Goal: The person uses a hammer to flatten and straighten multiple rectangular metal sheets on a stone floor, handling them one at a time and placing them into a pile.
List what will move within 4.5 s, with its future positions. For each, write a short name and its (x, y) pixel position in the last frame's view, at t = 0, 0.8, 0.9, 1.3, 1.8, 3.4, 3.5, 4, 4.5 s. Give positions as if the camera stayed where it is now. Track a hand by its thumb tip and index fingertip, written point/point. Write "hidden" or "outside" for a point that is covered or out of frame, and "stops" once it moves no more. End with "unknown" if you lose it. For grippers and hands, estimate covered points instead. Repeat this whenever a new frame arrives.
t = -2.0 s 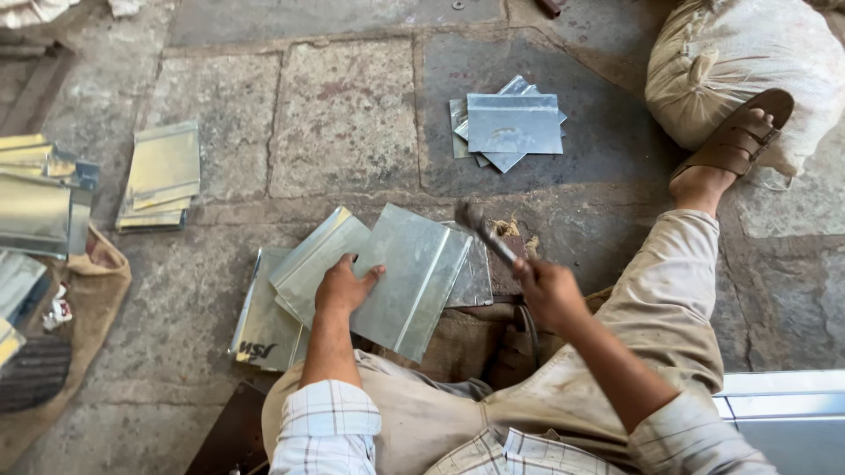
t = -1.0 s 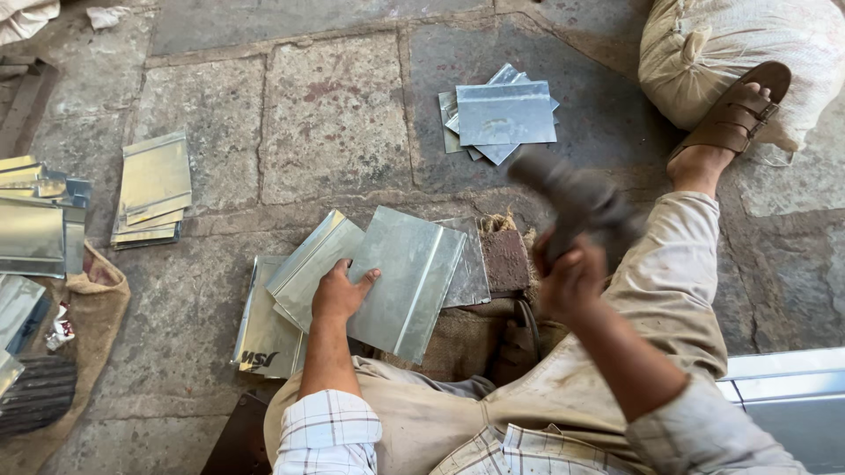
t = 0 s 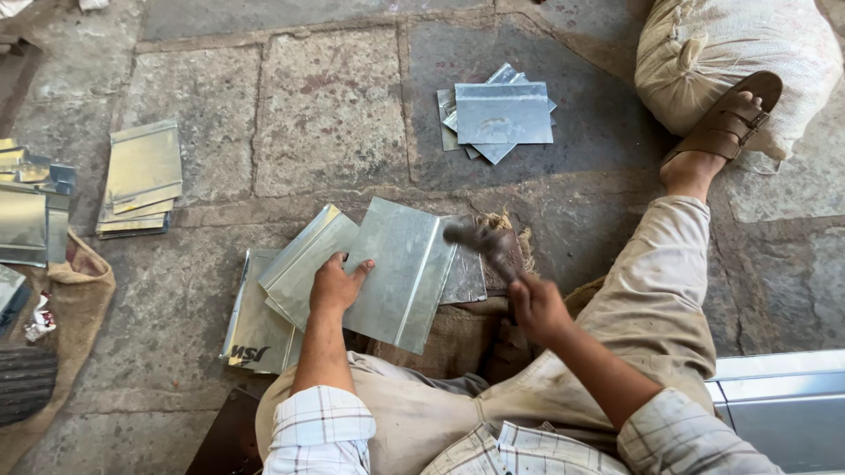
steel hammer: (496, 256) (482, 270) (472, 276) (484, 279) (731, 276) (505, 289) (481, 293) (730, 310) (621, 181)
rectangular galvanized metal sheet with a crease: (392, 273) (402, 264) (402, 263) (403, 261) (397, 239) (399, 235) (400, 235) (405, 238) (410, 242)
left hand: (375, 261)/(346, 256) (373, 251)/(353, 247) (374, 251)/(353, 251) (372, 249)/(346, 251) (386, 246)/(352, 256) (387, 245)/(357, 255) (387, 245)/(355, 254) (390, 246)/(353, 251) (394, 248)/(355, 250)
right hand: (512, 274)/(505, 286) (500, 290)/(505, 299) (497, 296)/(507, 308) (502, 303)/(516, 311) (641, 300)/(624, 280) (517, 315)/(522, 301) (506, 308)/(516, 307) (657, 290)/(629, 275) (630, 254)/(611, 259)

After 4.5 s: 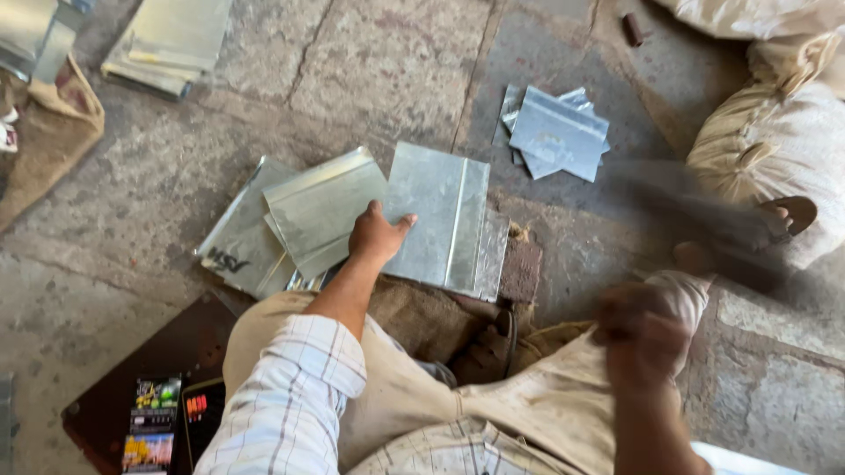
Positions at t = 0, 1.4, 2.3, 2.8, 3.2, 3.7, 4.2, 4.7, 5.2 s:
steel hammer: (687, 244) (719, 232) (746, 413) (662, 223) (490, 273) (776, 391) (670, 191) (514, 258) (695, 368)
rectangular galvanized metal sheet with a crease: (433, 216) (440, 226) (440, 236) (440, 237) (443, 239) (443, 244) (440, 247) (435, 247) (436, 253)
left hand: (417, 216)/(375, 202) (422, 223)/(386, 207) (425, 230)/(387, 204) (425, 231)/(387, 205) (428, 234)/(389, 206) (424, 223)/(389, 224) (424, 225)/(386, 217) stops
right hand: (664, 314)/(643, 311) (668, 305)/(665, 294) (695, 378)/(648, 347) (657, 282)/(645, 293) (503, 298)/(507, 307) (704, 336)/(655, 313) (653, 267)/(641, 272) (518, 289)/(515, 298) (632, 311)/(597, 295)

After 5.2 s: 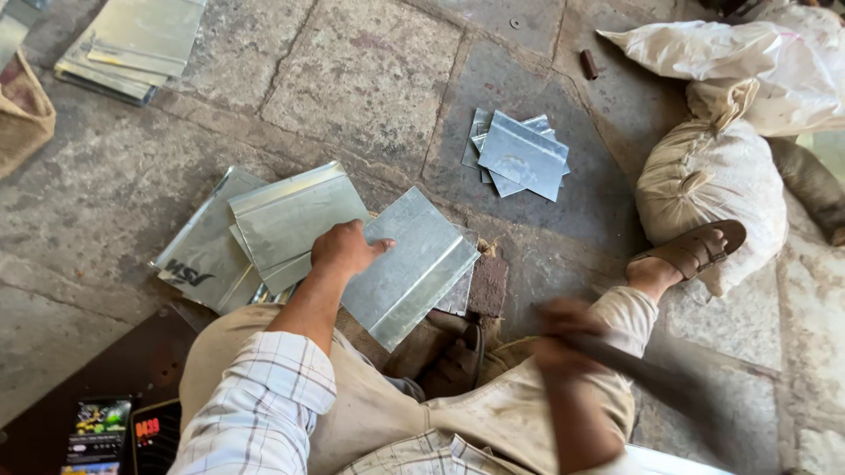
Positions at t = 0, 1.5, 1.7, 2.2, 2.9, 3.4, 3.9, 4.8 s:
steel hammer: (647, 376) (522, 267) (494, 243) (538, 262) (518, 255) (693, 261) (571, 210) (766, 333)
rectangular galvanized metal sheet with a crease: (407, 268) (407, 267) (405, 267) (404, 267) (405, 267) (403, 268) (405, 268) (396, 230)
left hand: (393, 245)/(355, 233) (394, 244)/(354, 230) (392, 244)/(353, 229) (393, 244)/(353, 231) (392, 245)/(355, 231) (395, 246)/(354, 231) (394, 245)/(354, 228) (379, 226)/(350, 228)
right hand: (591, 323)/(560, 309) (511, 291)/(504, 297) (507, 282)/(497, 293) (519, 289)/(511, 293) (515, 288)/(505, 289) (617, 298)/(588, 296) (561, 274)/(545, 283) (674, 375)/(642, 357)

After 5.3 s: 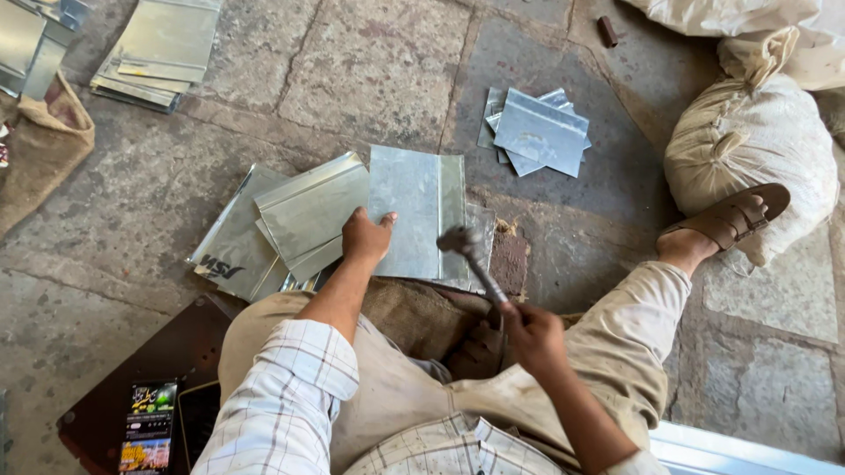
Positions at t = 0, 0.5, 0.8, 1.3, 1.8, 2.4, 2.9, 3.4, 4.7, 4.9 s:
steel hammer: (478, 269) (470, 292) (497, 295) (519, 292) (521, 292) (524, 292) (764, 402) (668, 212) (673, 204) (770, 341)
rectangular galvanized metal sheet with a crease: (416, 214) (418, 212) (410, 211) (459, 218) (423, 252) (408, 223) (411, 212) (413, 213) (426, 219) (426, 219)
left hand: (398, 211)/(369, 214) (396, 210)/(368, 212) (381, 203)/(364, 211) (390, 216)/(394, 213) (383, 225)/(367, 229) (382, 220)/(359, 229) (401, 220)/(366, 229) (402, 223)/(366, 230) (413, 227)/(375, 235) (413, 227)/(376, 234)
right hand: (507, 309)/(507, 316) (497, 323)/(499, 330) (508, 322)/(509, 344) (511, 311)/(507, 317) (511, 307)/(503, 305) (515, 307)/(515, 304) (664, 361)/(677, 351) (619, 285)/(637, 268) (654, 297)/(669, 260) (690, 336)/(723, 306)

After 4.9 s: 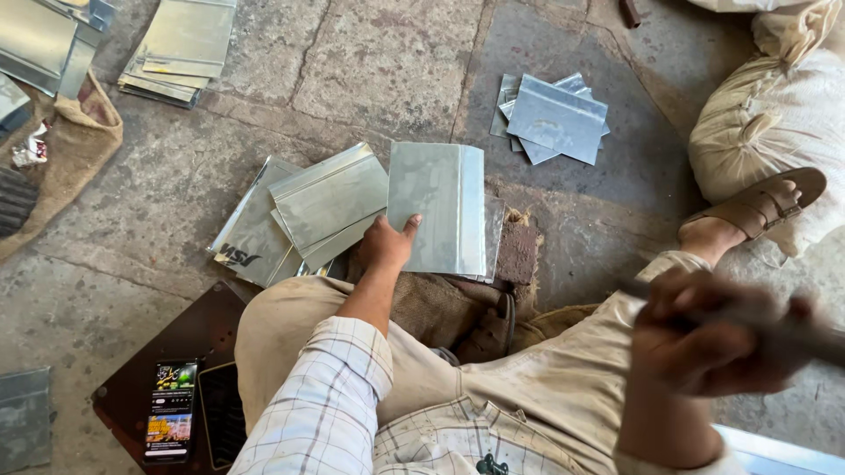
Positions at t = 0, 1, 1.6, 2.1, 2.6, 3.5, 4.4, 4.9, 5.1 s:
steel hammer: (779, 330) (502, 270) (504, 272) (800, 336) (647, 170) (819, 324) (529, 266) (821, 326) (493, 255)
rectangular galvanized metal sheet with a crease: (436, 208) (443, 212) (443, 215) (444, 218) (443, 227) (440, 239) stops
left hand: (422, 215)/(386, 223) (426, 217)/(389, 220) (425, 221)/(392, 228) (426, 222)/(392, 229) (423, 230)/(390, 239) stops
right hand: (695, 325)/(730, 294) (515, 310)/(521, 293) (514, 302)/(521, 286) (731, 343)/(763, 302) (633, 239)/(650, 226) (701, 312)/(744, 292) (528, 289)/(532, 269) (703, 297)/(718, 281) (511, 287)/(515, 268)

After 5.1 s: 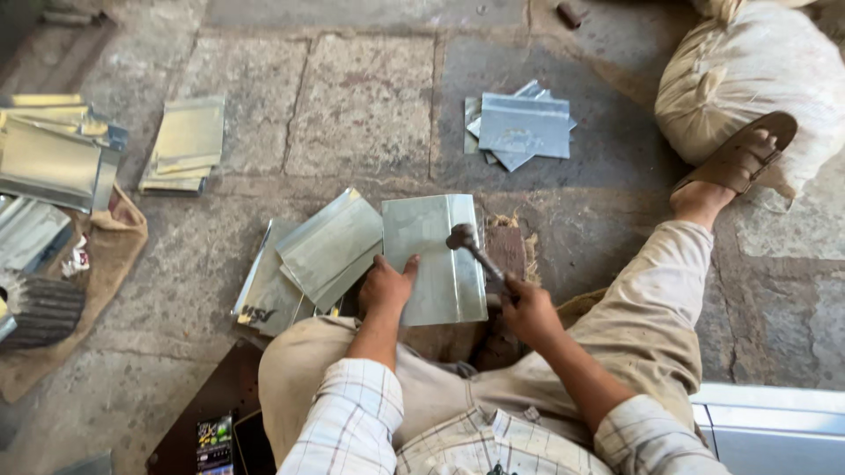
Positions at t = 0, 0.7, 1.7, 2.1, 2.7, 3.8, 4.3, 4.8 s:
steel hammer: (483, 260) (486, 240) (754, 115) (486, 236) (483, 235) (478, 219) (523, 213) (518, 282)
rectangular galvanized metal sheet with a crease: (433, 260) (436, 270) (438, 277) (437, 274) (437, 274) (435, 270) (431, 255) (427, 252)
left hand: (419, 258)/(382, 265) (421, 265)/(382, 267) (425, 273)/(386, 277) (422, 270)/(386, 274) (422, 268)/(388, 275) (417, 262)/(387, 269) (412, 248)/(388, 261) (387, 232)/(384, 245)
right hand: (506, 286)/(506, 268) (504, 275)/(506, 252) (636, 178)/(662, 156) (503, 271)/(504, 246) (507, 276)/(507, 248) (499, 252)/(497, 228) (518, 248)/(522, 233) (522, 316)/(523, 304)

